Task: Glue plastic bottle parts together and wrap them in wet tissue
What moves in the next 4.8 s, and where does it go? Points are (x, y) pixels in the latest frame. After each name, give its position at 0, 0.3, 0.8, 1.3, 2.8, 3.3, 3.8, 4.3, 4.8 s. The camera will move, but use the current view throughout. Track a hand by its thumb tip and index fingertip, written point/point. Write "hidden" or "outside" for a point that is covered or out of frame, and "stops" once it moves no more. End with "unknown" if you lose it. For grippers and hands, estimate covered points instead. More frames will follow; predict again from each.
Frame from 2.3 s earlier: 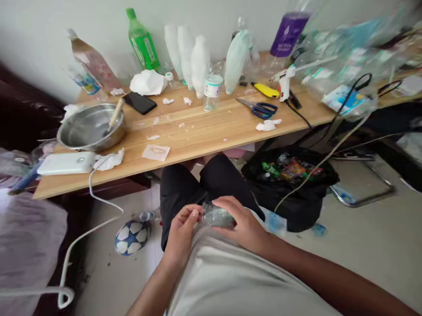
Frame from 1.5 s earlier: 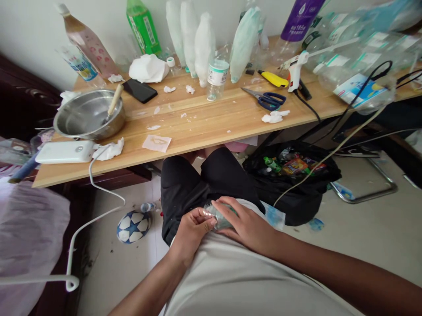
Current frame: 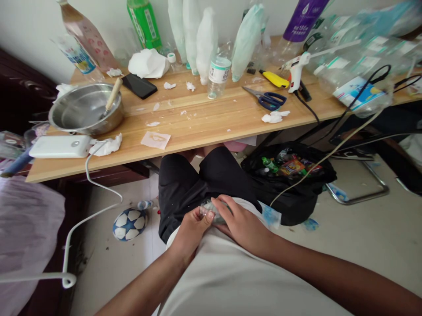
clear ribbed plastic bottle section: (207, 211) (208, 212) (208, 209) (211, 208) (204, 200) (210, 208) (215, 202) (211, 197) (209, 191)
clear bottle top with green neck ring: (220, 213) (221, 214) (221, 214) (225, 212) (225, 199) (231, 209) (238, 202) (231, 200) (231, 193)
left hand: (216, 211)/(212, 219) (221, 218)/(214, 222) (212, 206)/(214, 215) (214, 210)/(215, 217) (207, 206)/(212, 213) (225, 221)/(210, 228) (221, 219)/(221, 212) (220, 206)/(210, 180) (205, 207)/(201, 178)
right hand: (217, 220)/(212, 201) (219, 220)/(213, 202) (217, 220)/(214, 197) (218, 221)/(213, 196) (212, 221)/(207, 188) (231, 238)/(208, 193) (222, 219)/(211, 186) (220, 227)/(213, 183) (226, 207)/(220, 183)

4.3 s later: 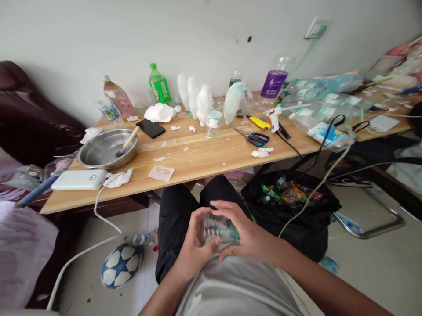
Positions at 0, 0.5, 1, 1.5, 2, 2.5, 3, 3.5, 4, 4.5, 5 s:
clear ribbed plastic bottle section: (212, 227) (210, 221) (206, 227) (207, 235) (207, 225) (208, 214) (187, 208) (174, 196) (194, 201) (190, 198) (174, 194)
clear bottle top with green neck ring: (229, 230) (228, 224) (225, 228) (223, 236) (226, 226) (226, 218) (223, 214) (226, 149) stops
left hand: (220, 236)/(210, 211) (206, 237)/(203, 209) (207, 226)/(208, 217) (208, 230)/(210, 225) (209, 230)/(199, 204) (204, 227)/(198, 202) (183, 206)/(181, 191) (171, 195)/(175, 190) (203, 208)/(204, 202) (200, 210)/(196, 212) (173, 196)/(180, 195)
right hand: (221, 261)/(213, 213) (226, 238)/(219, 213) (224, 239)/(214, 215) (222, 246)/(209, 221) (222, 238)/(214, 209) (222, 229)/(216, 204) (224, 225)/(218, 200) (225, 151)/(224, 140) (205, 200)/(202, 191) (215, 194)/(211, 188) (304, 138)/(299, 136)

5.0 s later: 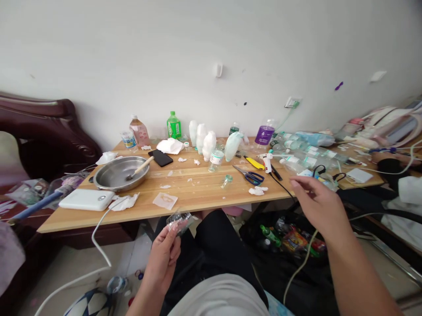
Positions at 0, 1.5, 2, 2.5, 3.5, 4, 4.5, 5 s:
clear ribbed plastic bottle section: (179, 222) (186, 167) (186, 167) (186, 167) (186, 167) (186, 167) (200, 171) (203, 181)
clear bottle top with green neck ring: (227, 182) (227, 182) (229, 181) (202, 171) (166, 171) (176, 171) stops
white hot glue gun: (267, 161) (266, 157) (279, 147) (260, 153) (212, 170) (215, 171) (227, 172) (219, 177)
left hand: (179, 224)/(184, 224) (187, 171)/(184, 162) (227, 179)/(228, 171) (201, 164)/(201, 161) (167, 164)/(163, 165) (179, 170)/(180, 165) (196, 173)/(197, 175) (198, 183)/(199, 183)
right hand: (290, 183)/(287, 181) (262, 160)/(266, 164) (272, 151)/(274, 154) unknown

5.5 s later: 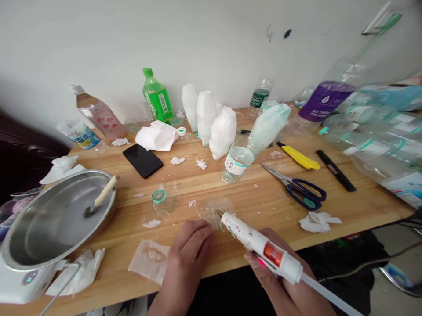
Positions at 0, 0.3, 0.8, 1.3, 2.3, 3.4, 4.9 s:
clear ribbed plastic bottle section: (214, 215) (214, 214) (213, 212) (213, 211) (222, 224) (194, 226) (198, 229)
white hot glue gun: (262, 248) (262, 246) (259, 245) (264, 245) (273, 242) (272, 242) (255, 263)
left hand: (208, 236)/(216, 234) (207, 234)/(215, 230) (208, 231)/(212, 228) (207, 230)/(214, 228) (201, 229)/(209, 236) (182, 221)/(185, 218) (182, 231)/(192, 227)
right hand: (250, 253)/(251, 254) (252, 253)/(253, 262) (249, 251)/(252, 263) (253, 251)/(255, 260) (260, 249)/(266, 260) (259, 251)/(252, 246) (243, 269)/(247, 274)

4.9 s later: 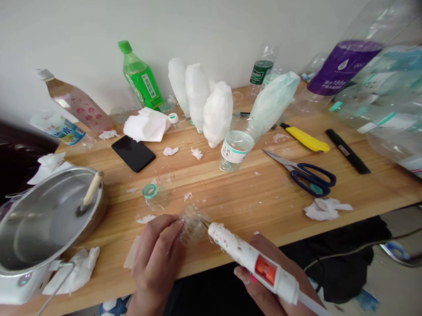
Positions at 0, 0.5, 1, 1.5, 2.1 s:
clear ribbed plastic bottle section: (192, 226) (190, 228) (187, 226) (181, 226) (182, 232)
white hot glue gun: (254, 262) (260, 269) (260, 268) (262, 273) (259, 282)
left hand: (174, 228)/(184, 225) (173, 225)/(175, 223) (171, 221)/(171, 220) (169, 219)/(163, 216) (170, 223)/(167, 217)
right hand: (240, 270)/(246, 274) (244, 275)/(245, 276) (245, 279)/(246, 277) (243, 277)/(249, 281) (237, 286)/(236, 270)

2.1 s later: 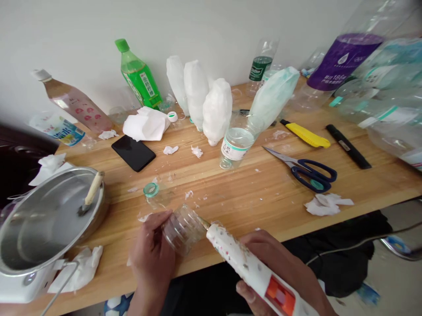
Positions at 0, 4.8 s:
white hot glue gun: (260, 276) (270, 277)
right hand: (239, 281)/(237, 265) (252, 271)/(259, 279)

